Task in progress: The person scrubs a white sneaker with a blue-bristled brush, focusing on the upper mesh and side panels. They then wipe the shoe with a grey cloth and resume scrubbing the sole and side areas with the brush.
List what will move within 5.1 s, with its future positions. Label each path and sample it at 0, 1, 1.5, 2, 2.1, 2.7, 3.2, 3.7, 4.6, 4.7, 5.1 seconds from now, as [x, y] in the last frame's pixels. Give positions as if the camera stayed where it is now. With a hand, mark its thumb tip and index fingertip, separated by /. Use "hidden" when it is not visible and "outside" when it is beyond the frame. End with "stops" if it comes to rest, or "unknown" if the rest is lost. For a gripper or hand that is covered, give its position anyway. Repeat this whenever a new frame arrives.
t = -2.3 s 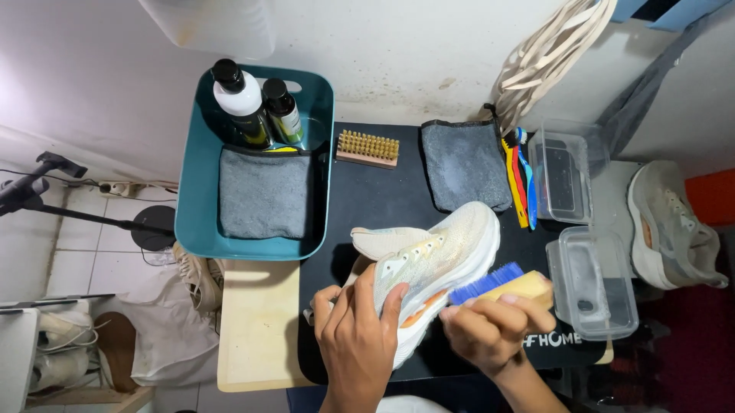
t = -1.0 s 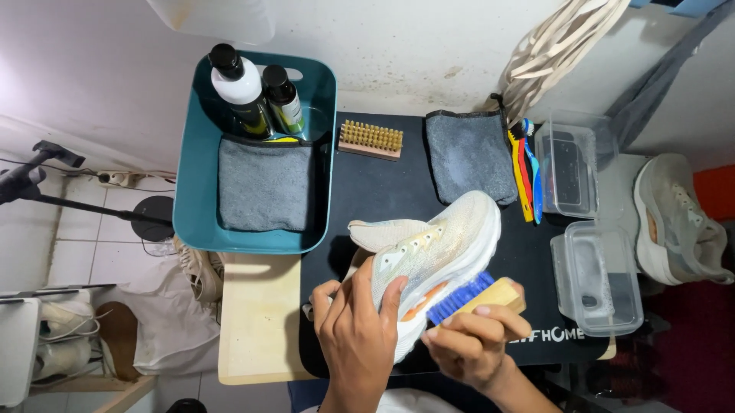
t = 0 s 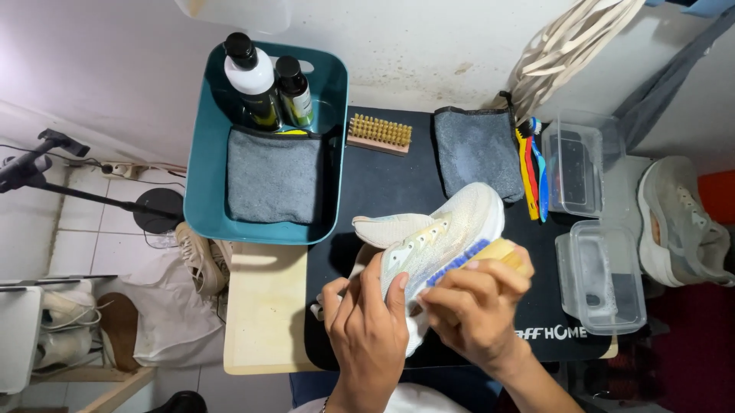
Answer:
white sneaker with orange sole accent: [423, 259] [425, 259] [427, 257] [425, 256] [428, 257] [427, 259] [432, 263] [429, 259] [452, 268] stops
blue-bristled wooden brush: [480, 263] [492, 269] [467, 295] [460, 304] [454, 311] [499, 259] [527, 245] [530, 218] [555, 241] [549, 248] [560, 229]
left hand: [403, 273]/[382, 256] [406, 274]/[386, 255] [410, 279]/[389, 258] [409, 279]/[388, 259] [411, 279]/[391, 260] [412, 278]/[388, 261] [420, 281]/[396, 262] [409, 273]/[386, 256] [427, 275]/[413, 251] stops
right hand: [425, 311]/[428, 292] [433, 302]/[444, 299] [439, 348]/[436, 333] [439, 361]/[437, 343] [440, 379]/[430, 352] [454, 320]/[460, 286] [481, 257]/[481, 246] [525, 221]/[519, 214] [543, 245]/[534, 243] [511, 277]/[508, 270] [563, 231]/[543, 233]

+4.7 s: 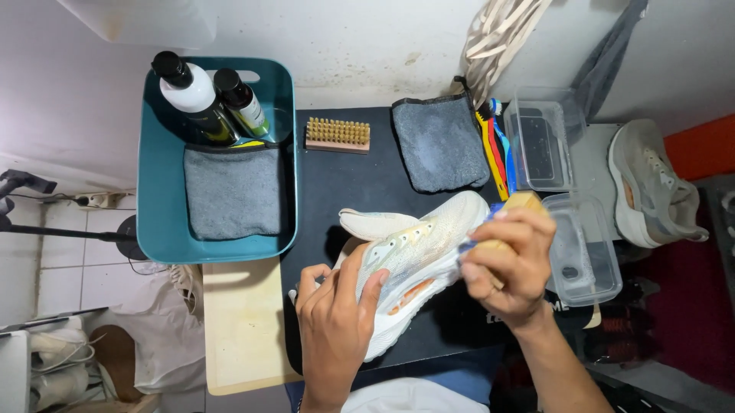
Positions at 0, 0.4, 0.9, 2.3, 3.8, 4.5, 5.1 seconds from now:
blue-bristled wooden brush: [503, 232] [512, 211] [509, 221] [513, 209] [499, 247] [502, 256] [502, 260]
right hand: [469, 265]/[467, 258] [514, 213]/[498, 217] [468, 236]/[469, 239] [515, 201]/[503, 213] [456, 279]/[463, 269] [456, 294]/[470, 290] [459, 292]/[475, 287]

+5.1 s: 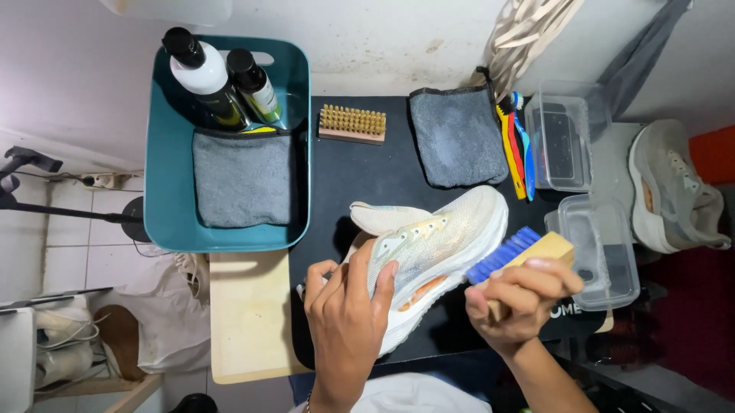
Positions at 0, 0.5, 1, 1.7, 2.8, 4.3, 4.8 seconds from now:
white sneaker with orange sole accent: [419, 255] [422, 257] [426, 264] [430, 263] stops
blue-bristled wooden brush: [523, 262] [526, 244] [526, 239] [542, 215] [520, 256] [523, 189] [539, 199]
left hand: [396, 262]/[374, 244] [400, 265]/[377, 247] [404, 268]/[383, 249] [405, 274]/[384, 256] [401, 273]/[379, 255] [406, 276]/[387, 257] [409, 277]/[389, 259]
right hand: [476, 293]/[492, 288] [484, 271]/[492, 267] [481, 274]/[488, 273] [528, 227]/[523, 230] [463, 271]/[473, 278] [535, 176]/[534, 192] [540, 202]/[530, 210]

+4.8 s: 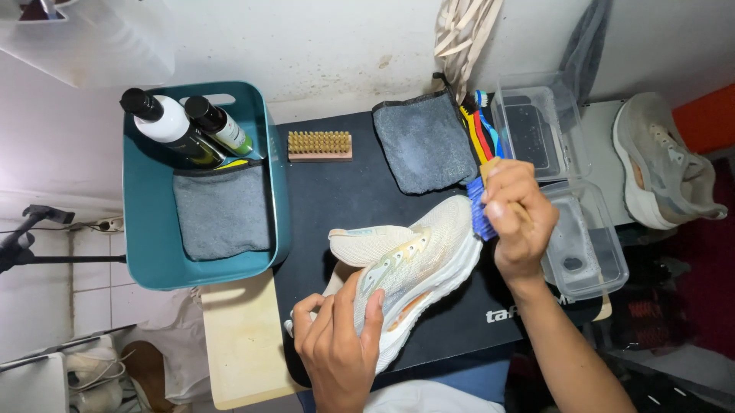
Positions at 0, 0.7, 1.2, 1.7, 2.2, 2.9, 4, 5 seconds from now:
white sneaker with orange sole accent: [402, 273] [396, 270] [393, 271] [390, 268] [392, 272] [390, 272] [386, 273] [377, 269]
blue-bristled wooden brush: [494, 202] [490, 228] [470, 262] [480, 245] [485, 257] [479, 281] [443, 301] [407, 308]
left hand: [379, 291]/[360, 276] [371, 285]/[350, 269] [367, 285]/[346, 269] [359, 278]/[341, 262] [363, 282]/[344, 267] [367, 281]/[345, 268] [362, 281]/[341, 267] [350, 286]/[336, 268]
right hand: [493, 204]/[489, 213] [437, 248]/[451, 248] [416, 293]/[426, 289] [438, 279]/[448, 274] [440, 279]/[449, 280] [419, 316]/[438, 311] [389, 340]/[404, 335] [382, 373]/[379, 349]

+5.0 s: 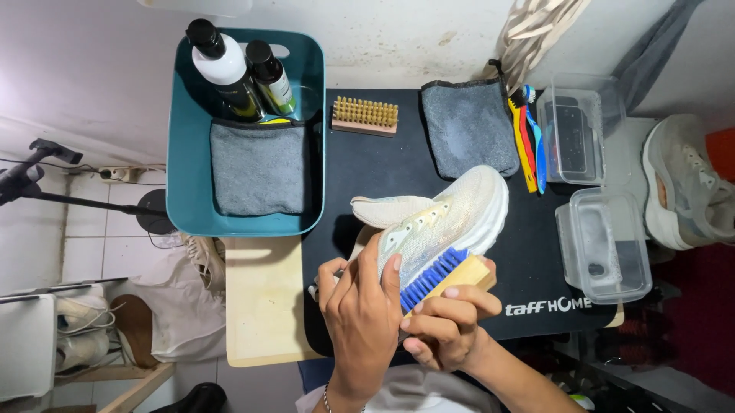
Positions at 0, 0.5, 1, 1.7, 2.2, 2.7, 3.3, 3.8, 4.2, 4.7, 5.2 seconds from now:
blue-bristled wooden brush: [448, 283] [466, 273] [478, 256] [495, 236] [525, 203] [536, 185] [531, 226] [509, 157] [536, 214] [527, 169] [538, 199]
left hand: [395, 254]/[382, 235] [398, 256]/[384, 235] [405, 260]/[391, 240] [412, 263]/[393, 243] [412, 260]/[393, 240] [413, 261]/[394, 241] [410, 257]/[392, 240] [404, 258]/[386, 241] [412, 259]/[394, 242] stops
right hand: [418, 343]/[413, 321] [426, 320]/[437, 314] [429, 296]/[440, 288] [443, 277]/[454, 269] [491, 223]/[491, 233] [542, 174]/[523, 186] [493, 263]/[494, 262] [520, 133]/[517, 153] [512, 244]/[505, 245] [540, 161]/[525, 179] [495, 214]/[498, 216]

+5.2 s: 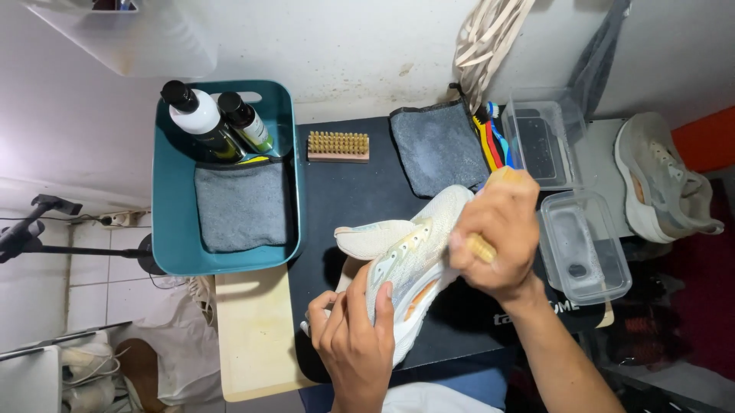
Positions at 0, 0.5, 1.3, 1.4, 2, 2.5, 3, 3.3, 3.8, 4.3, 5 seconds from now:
blue-bristled wooden brush: [491, 215] [468, 260] [484, 254] [467, 275] [492, 246] [486, 249] [483, 209] [461, 240] [510, 185] [494, 205] [431, 284]
left hand: [385, 284]/[369, 268] [382, 281]/[364, 266] [377, 278]/[359, 264] [377, 278]/[359, 264] [371, 274]/[353, 260] [367, 273]/[347, 261] [375, 277]/[355, 262] [377, 278]/[358, 263] [370, 280]/[350, 266] [379, 278]/[362, 263] [370, 276]/[352, 262]
right hand: [453, 232]/[460, 233] [432, 299]/[435, 293] [446, 287]/[451, 285] [426, 315]/[432, 307] [451, 270]/[459, 274] [441, 279]/[450, 279] [463, 214]/[468, 224] [413, 276]/[424, 273] [555, 160]/[542, 175] [462, 213]/[472, 219] [389, 333]/[399, 328]

